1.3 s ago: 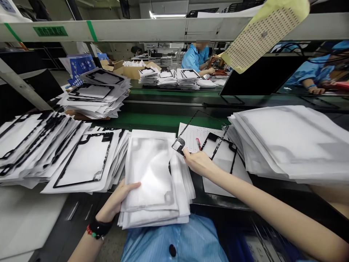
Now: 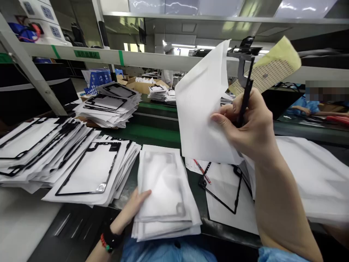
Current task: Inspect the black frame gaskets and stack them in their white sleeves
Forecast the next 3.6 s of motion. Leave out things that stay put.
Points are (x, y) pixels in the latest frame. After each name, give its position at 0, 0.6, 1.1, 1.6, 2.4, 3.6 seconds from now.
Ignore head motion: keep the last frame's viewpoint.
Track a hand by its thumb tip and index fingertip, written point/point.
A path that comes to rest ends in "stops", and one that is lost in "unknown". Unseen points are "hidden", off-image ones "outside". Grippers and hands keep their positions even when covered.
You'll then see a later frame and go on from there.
black frame gasket: (246, 80) (163, 129) (166, 140) (171, 179) (201, 154) (192, 165)
white foam sleeve: (204, 109) (127, 149) (90, 162) stops
left hand: (151, 191)/(147, 186) (102, 153)/(105, 153) (108, 142)/(96, 126) (155, 151)/(166, 166) (177, 155)/(179, 137) (182, 166)/(189, 152)
right hand: (211, 116)/(232, 114) (154, 147)/(169, 147) (170, 146)/(172, 154) (192, 140)/(196, 154) (221, 152)/(220, 148) (203, 167)/(191, 163)

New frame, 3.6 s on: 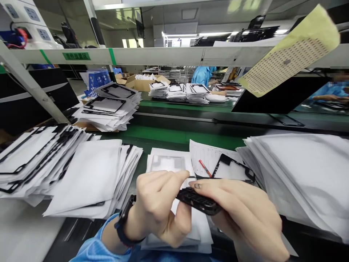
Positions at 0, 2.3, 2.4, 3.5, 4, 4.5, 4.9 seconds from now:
black frame gasket: (197, 198) (174, 175) (186, 172) (198, 164) (200, 164) (164, 171) (176, 188)
left hand: (184, 197)/(193, 175) (114, 147)/(132, 146) (137, 146)/(125, 135) (143, 171)/(144, 163) (153, 167)/(155, 162) (163, 174)/(160, 174) (114, 161)/(135, 163)
right hand: (212, 205)/(195, 197) (221, 183)/(206, 200) (230, 155)/(215, 175) (288, 192)/(234, 161) (260, 185)/(227, 155) (220, 175)/(220, 174) (229, 169)/(230, 189)

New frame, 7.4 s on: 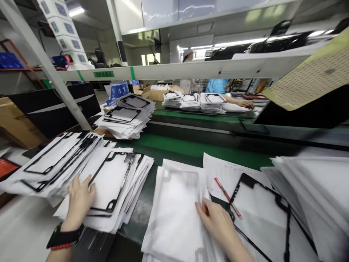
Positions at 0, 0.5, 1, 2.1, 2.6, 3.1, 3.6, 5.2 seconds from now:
black frame gasket: (108, 182) (91, 181) stops
black frame gasket: hidden hidden (229, 210) (225, 230) (218, 223) (198, 229) (183, 222) (173, 209)
white foam sleeve: (177, 211) (199, 194) (110, 185) (105, 191) stops
left hand: (100, 176)/(99, 174) (174, 184)/(173, 175) (100, 165)/(99, 165) outside/(201, 220) (175, 198)/(159, 170) (194, 249)/(188, 210) (212, 245)/(174, 230) unknown
right hand: (198, 204)/(208, 215) (233, 198)/(226, 195) (276, 204)/(259, 201) (220, 206)/(213, 200) (243, 217)/(236, 204) (236, 219)/(231, 214) (230, 224)/(216, 211) outside/(225, 252)

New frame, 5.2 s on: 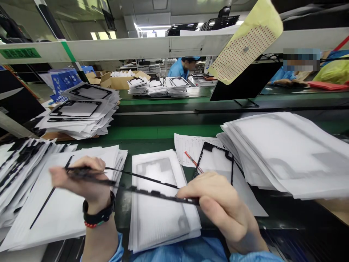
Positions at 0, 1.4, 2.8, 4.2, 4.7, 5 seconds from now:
black frame gasket: (131, 183) (155, 159) (165, 151) (127, 175) (136, 166) (152, 155)
right hand: (203, 202)/(177, 198) (221, 201)/(198, 150) (205, 166)/(199, 143) (188, 157)/(192, 168) (183, 180)/(179, 189) (179, 170)/(178, 179)

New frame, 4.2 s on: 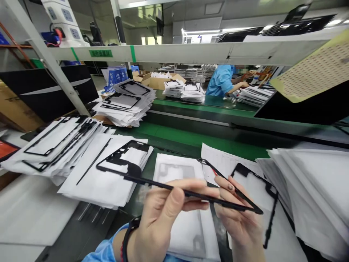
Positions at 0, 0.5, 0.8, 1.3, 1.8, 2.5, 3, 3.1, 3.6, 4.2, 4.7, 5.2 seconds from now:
black frame gasket: (177, 178) (183, 171) (190, 162) (191, 160) (193, 159) (185, 165) (194, 176) (197, 175) (140, 167) (111, 160) (105, 161) (110, 160)
white foam sleeve: (180, 204) (180, 204) (180, 204) (180, 204) (180, 204) (180, 204) (180, 204) (180, 204) (180, 204) (185, 203) (171, 199) (171, 192)
left hand: (186, 187)/(201, 182) (145, 139)/(151, 153) (161, 150)/(166, 146) (171, 179)/(170, 169) (169, 181)/(166, 175) (161, 180)/(160, 175) (141, 175)/(150, 174) (140, 172)/(149, 171) (113, 167)/(120, 162) (102, 164)/(98, 157) (157, 173)/(164, 183) (108, 154)/(108, 152)
right hand: (227, 178)/(229, 192) (216, 201)/(206, 208) (209, 187)/(204, 196) (212, 188)/(203, 189) (211, 190)/(204, 188) (215, 188)/(206, 188) (241, 185)/(220, 186) (245, 184)/(222, 185) (189, 192)/(186, 191) (198, 191)/(197, 196) (199, 211)/(185, 210) (182, 190)/(178, 190)

